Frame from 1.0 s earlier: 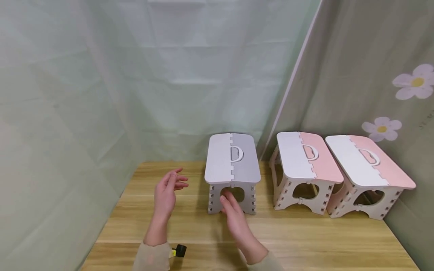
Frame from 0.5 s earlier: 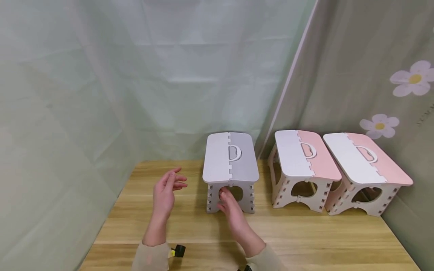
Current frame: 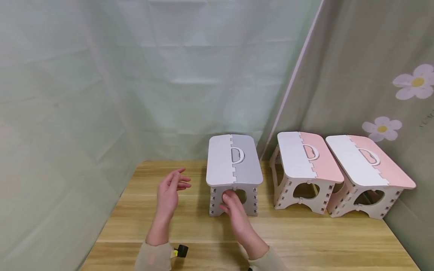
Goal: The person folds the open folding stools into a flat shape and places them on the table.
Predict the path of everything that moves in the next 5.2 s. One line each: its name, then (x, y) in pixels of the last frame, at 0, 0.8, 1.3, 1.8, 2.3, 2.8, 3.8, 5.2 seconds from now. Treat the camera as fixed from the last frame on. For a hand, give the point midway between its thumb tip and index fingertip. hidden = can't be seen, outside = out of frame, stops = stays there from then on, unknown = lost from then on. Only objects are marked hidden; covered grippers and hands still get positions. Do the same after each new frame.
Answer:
grey and white folding stool: (234, 173) (234, 180) (233, 181) (232, 181) (229, 181) (225, 181) (213, 181) (216, 176)
left hand: (174, 171) (176, 171) (176, 171) (176, 171) (175, 171) (172, 170) (173, 171) (187, 181)
right hand: (217, 194) (219, 198) (223, 195) (223, 195) (224, 195) (224, 192) (231, 187) (237, 193)

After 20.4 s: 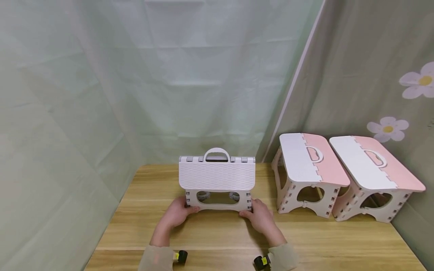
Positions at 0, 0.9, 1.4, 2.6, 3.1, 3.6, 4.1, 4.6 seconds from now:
left hand: (191, 206) (191, 205) (191, 205) (185, 201) (186, 203) (189, 202) (189, 201) (175, 204)

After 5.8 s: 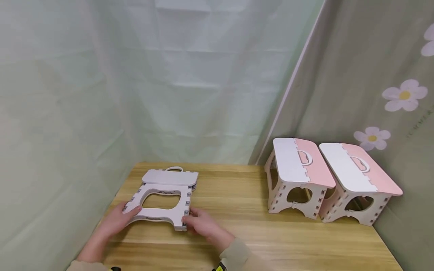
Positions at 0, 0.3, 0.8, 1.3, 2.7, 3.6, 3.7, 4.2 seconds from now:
grey and white folding stool: (165, 196) (161, 194) (158, 193) (156, 193) (155, 190) stops
left hand: (125, 206) (129, 206) (131, 206) (142, 211) (150, 199) (175, 173) stops
right hand: (176, 214) (167, 215) (165, 215) (167, 209) (192, 195) (236, 189) (239, 189) (264, 191)

